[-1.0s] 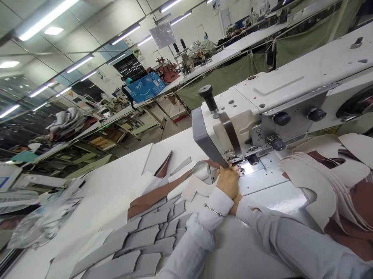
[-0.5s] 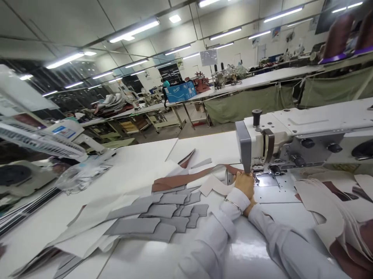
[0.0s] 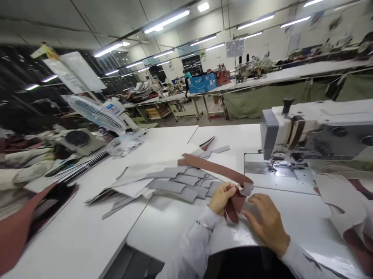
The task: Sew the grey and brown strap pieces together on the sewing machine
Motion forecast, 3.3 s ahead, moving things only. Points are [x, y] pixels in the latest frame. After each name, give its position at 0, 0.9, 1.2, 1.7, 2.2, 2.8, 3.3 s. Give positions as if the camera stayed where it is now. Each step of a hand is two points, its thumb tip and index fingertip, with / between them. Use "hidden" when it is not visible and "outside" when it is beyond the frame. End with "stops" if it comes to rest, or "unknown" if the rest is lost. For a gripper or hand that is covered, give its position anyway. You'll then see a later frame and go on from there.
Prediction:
brown and grey strap: [233, 177] hidden hidden [277, 206] [271, 201] [278, 195] [286, 195]
left hand: [241, 186]/[242, 192] [322, 216]/[319, 216] unknown
right hand: [243, 208]/[245, 199] [271, 243]/[271, 241] unknown

